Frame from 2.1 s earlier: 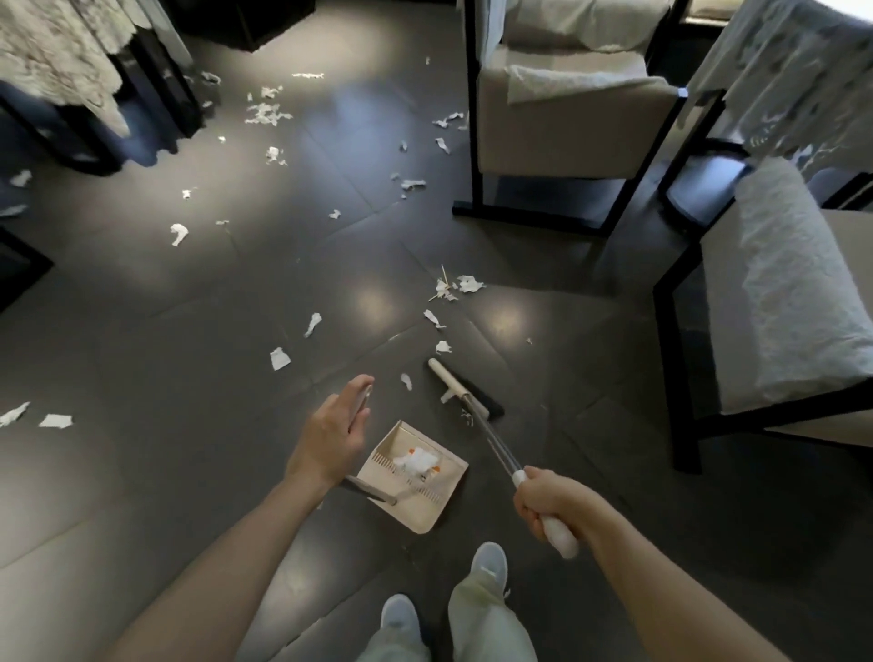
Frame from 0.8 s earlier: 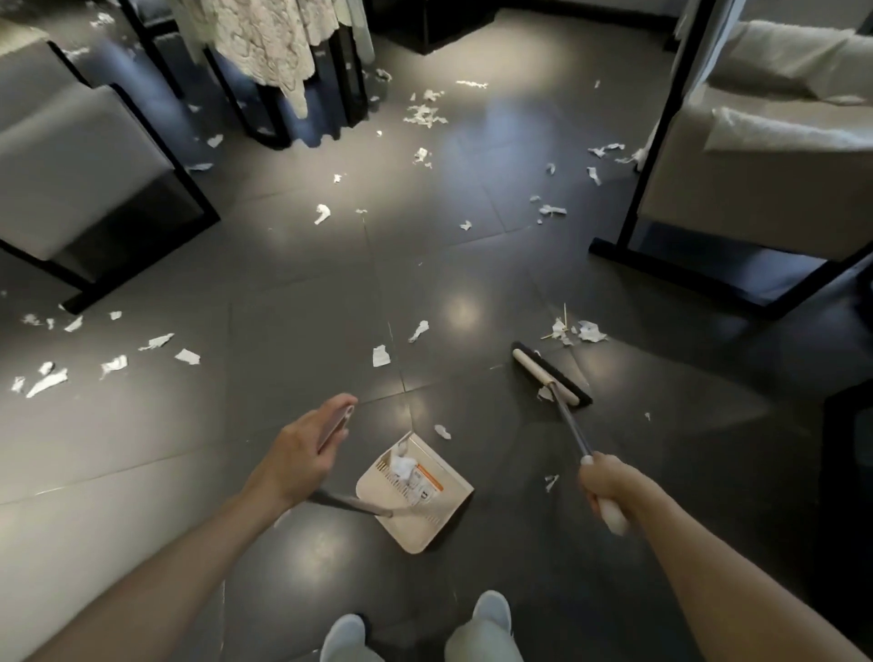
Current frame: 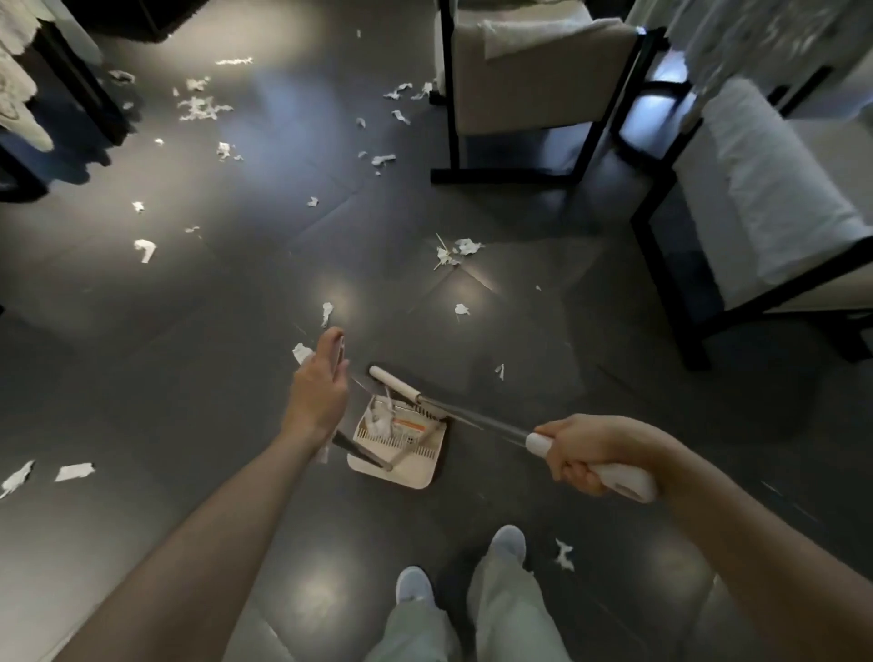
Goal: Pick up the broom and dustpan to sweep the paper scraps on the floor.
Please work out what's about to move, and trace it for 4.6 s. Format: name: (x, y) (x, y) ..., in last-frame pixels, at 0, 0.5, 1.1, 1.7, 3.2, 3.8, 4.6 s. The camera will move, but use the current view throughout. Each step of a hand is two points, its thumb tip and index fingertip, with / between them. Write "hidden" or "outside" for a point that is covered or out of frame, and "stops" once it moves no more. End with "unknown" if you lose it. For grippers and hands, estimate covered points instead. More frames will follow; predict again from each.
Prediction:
broom with metal shaft and white grip: (471, 418) (551, 393) (477, 491) outside outside (396, 618) (296, 483)
beige long-handled dustpan: (397, 442) (414, 449) (415, 475) outside outside outside (261, 494)
left hand: (344, 360)/(344, 335) (381, 383)/(388, 356) (391, 365)/(398, 342) (454, 544)/(481, 519) (448, 574)/(473, 545) (228, 559)/(238, 523) (225, 393)/(231, 366)
right hand: (558, 469)/(531, 455) (598, 459)/(581, 439) (548, 580)/(521, 537) outside outside outside/(437, 649) (349, 539)/(354, 512)

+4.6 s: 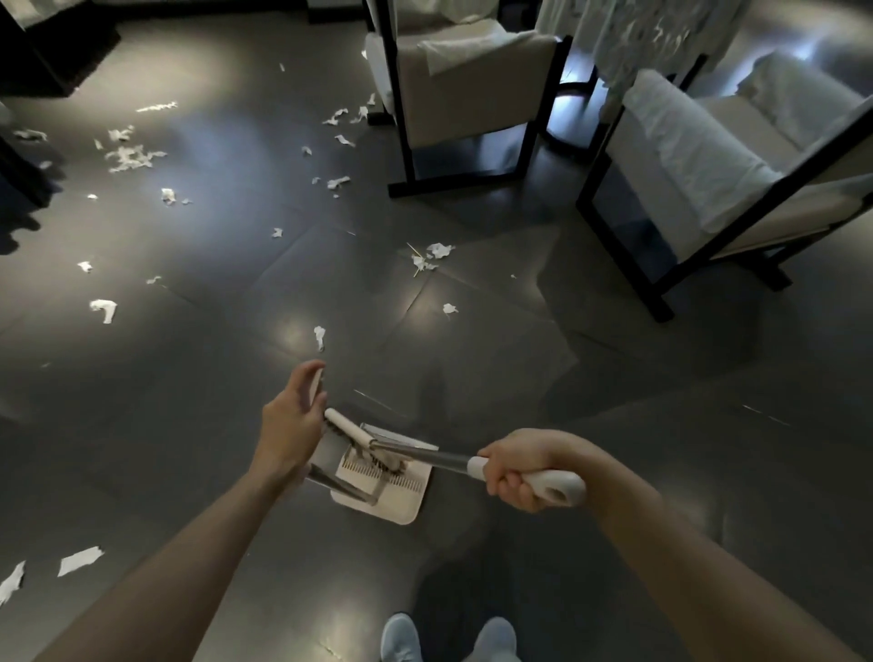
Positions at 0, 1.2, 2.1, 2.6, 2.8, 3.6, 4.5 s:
broom with metal shaft and white grip: (420, 455) (472, 240) (556, 171) (511, 149) (500, 140) (471, 171) (357, 220)
beige long-handled dustpan: (383, 476) (439, 247) (473, 195) (441, 204) (437, 206) (441, 194) (349, 285)
left hand: (325, 392)/(326, 366) (394, 199)/(392, 184) (428, 161)/(429, 147) (401, 177)/(402, 160) (395, 177)/(392, 160) (394, 158)/(391, 144) (278, 308)/(275, 275)
right hand: (494, 483)/(474, 470) (503, 254)/(490, 264) (576, 191)/(570, 199) (535, 163)/(531, 161) (527, 154)/(517, 156) (517, 161)/(502, 179) (401, 228)/(397, 224)

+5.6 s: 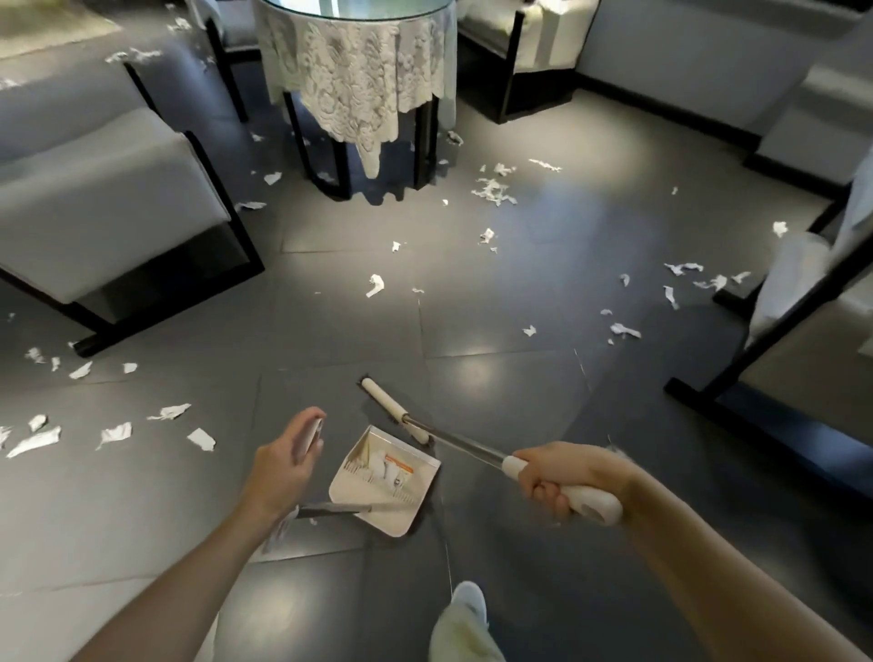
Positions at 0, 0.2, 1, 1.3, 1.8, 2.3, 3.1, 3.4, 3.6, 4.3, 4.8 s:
broom with metal shaft and white grip: (457, 442) (446, 413) (244, 636) outside (228, 658) (534, 368) (629, 248) (568, 248) (525, 246) (458, 275) (447, 239)
beige long-handled dustpan: (385, 480) (376, 473) outside outside outside (456, 425) (540, 249) (493, 246) (446, 256) (376, 275) (412, 257)
small crumpled paper scrap: (529, 330) (529, 330) (529, 330) (529, 330) (529, 330) (529, 330) (529, 330) (516, 320) (505, 311) (436, 258) hidden
left hand: (319, 443)/(324, 417) (295, 442)/(294, 416) outside outside (98, 582)/(110, 551) (387, 348)/(386, 327) (486, 208)/(503, 186) (429, 209)/(441, 187) (386, 213)/(397, 193) (352, 218)/(360, 209) (391, 208)/(400, 198)
right hand: (524, 489)/(506, 479) (512, 448)/(492, 444) outside outside outside (573, 435)/(550, 423) (647, 283)/(638, 280) (589, 277)/(587, 274) (543, 275)/(540, 270) (468, 301)/(464, 309) (475, 268)/(463, 274)

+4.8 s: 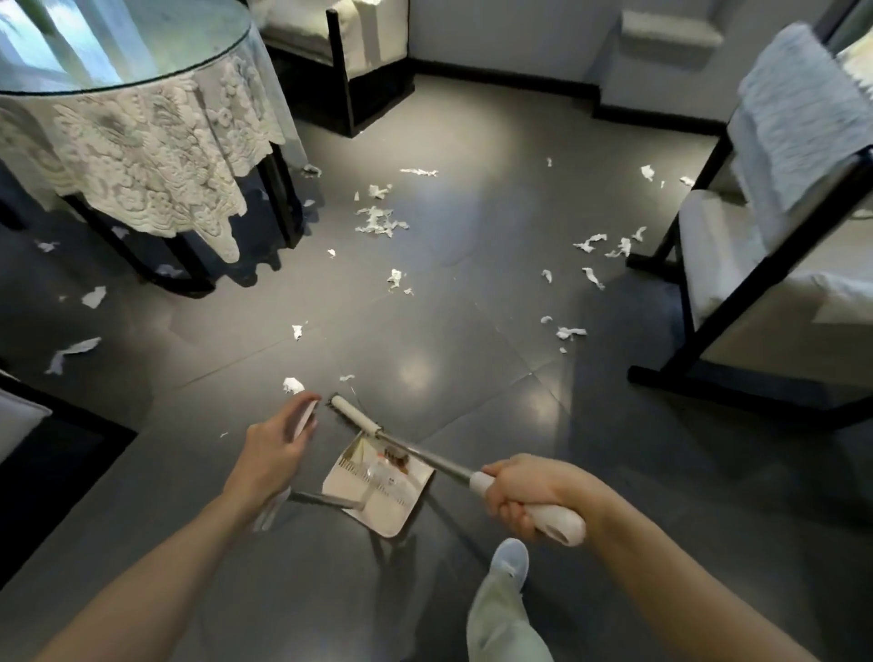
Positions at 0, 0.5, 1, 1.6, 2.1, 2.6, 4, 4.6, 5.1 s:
broom with metal shaft and white grip: (426, 457) (576, 291) (643, 255) (565, 242) (614, 177) (656, 169) (579, 172) (460, 177) (527, 126)
beige long-handled dustpan: (378, 483) (511, 324) (548, 263) (534, 241) (557, 201) (579, 161) (504, 158) (432, 169) (490, 123)
left hand: (315, 420)/(321, 399) (468, 279)/(471, 266) (518, 223)/(522, 214) (529, 192)/(531, 185) (537, 153)/(537, 146) (561, 126)/(566, 118) (489, 119)/(497, 112) (449, 129)/(458, 126) (486, 86)/(492, 82)
right hand: (495, 508)/(470, 500) (605, 335)/(594, 323) (659, 286)/(651, 285) (607, 258)/(592, 269) (648, 199)/(636, 200) (664, 190)/(665, 191) (581, 193)/(580, 188) (467, 198)/(462, 195) (523, 150)/(534, 150)

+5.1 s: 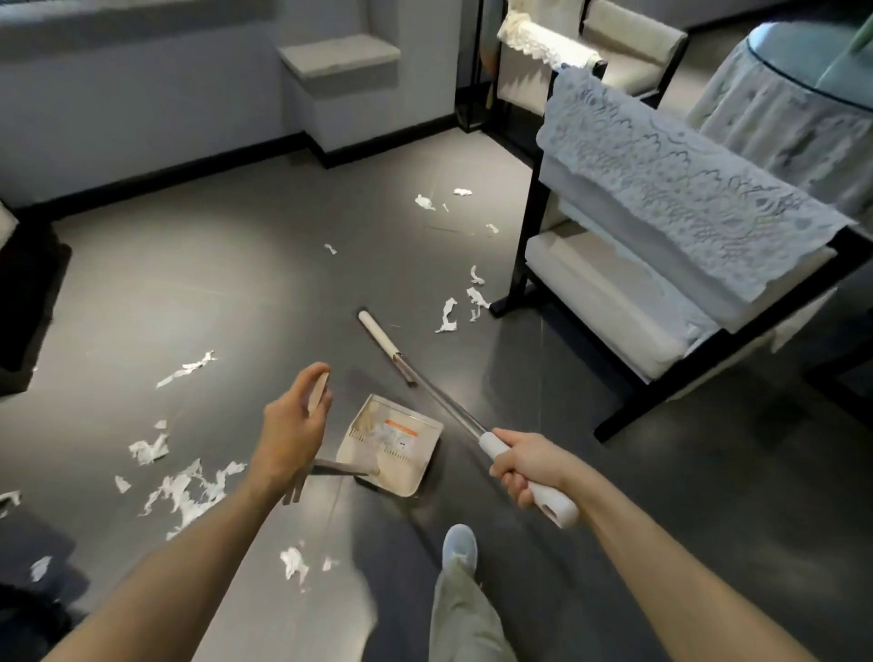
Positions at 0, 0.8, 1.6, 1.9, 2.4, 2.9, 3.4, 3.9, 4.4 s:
broom with metal shaft and white grip: (445, 401) (474, 204) (424, 218) (438, 187) (422, 210) (388, 176) (461, 121) (507, 97) (539, 95)
beige long-handled dustpan: (389, 445) (388, 227) (394, 211) (392, 209) (357, 212) (363, 192) (421, 116) (451, 89) (468, 77)
cluster of torn paper scraps: (464, 303) (467, 294) (402, 326) (410, 325) (381, 332) hidden hidden hidden hidden
left hand: (331, 388)/(329, 367) (369, 197)/(376, 188) (389, 168)/(394, 160) (378, 164)/(382, 156) (346, 167)/(348, 160) (343, 154)/(346, 147) (403, 87)/(406, 80) (444, 60)/(451, 56) (472, 53)/(478, 51)
right hand: (497, 471)/(482, 428) (487, 241)/(486, 235) (446, 235)/(440, 243) (464, 212)/(458, 205) (431, 229)/(430, 235) (410, 187)/(410, 199) (463, 147)/(465, 151) (502, 120)/(499, 115) (534, 108)/(531, 109)

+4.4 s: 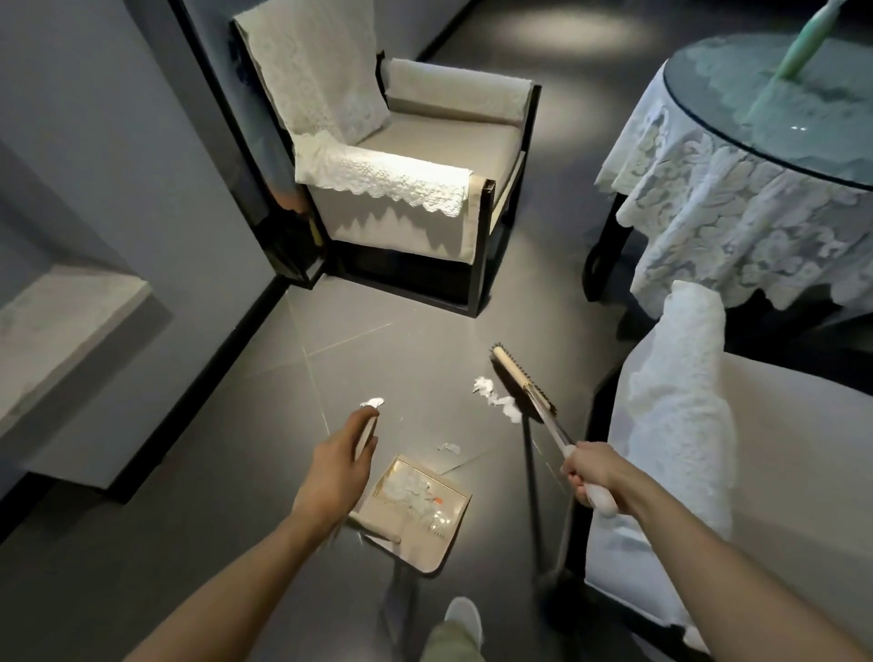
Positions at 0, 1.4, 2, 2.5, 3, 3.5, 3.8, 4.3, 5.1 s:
broom with metal shaft and white grip: (548, 420) (369, 438) (332, 497) (295, 564) (238, 639) outside outside hidden hidden
beige long-handled dustpan: (412, 515) (258, 616) (206, 604) (202, 640) outside outside outside hidden hidden
broad crumpled paper scrap: (329, 465) (329, 465) (325, 464) (290, 540) hidden hidden hidden hidden hidden
left hand: (375, 433)/(378, 408) (156, 579)/(160, 551) (129, 557)/(131, 531) (115, 591)/(116, 565) outside outside outside unknown
right hand: (569, 472)/(559, 467) (418, 491)/(405, 484) (398, 548)/(382, 532) (397, 579)/(373, 572) (344, 601)/(323, 584) outside outside unknown

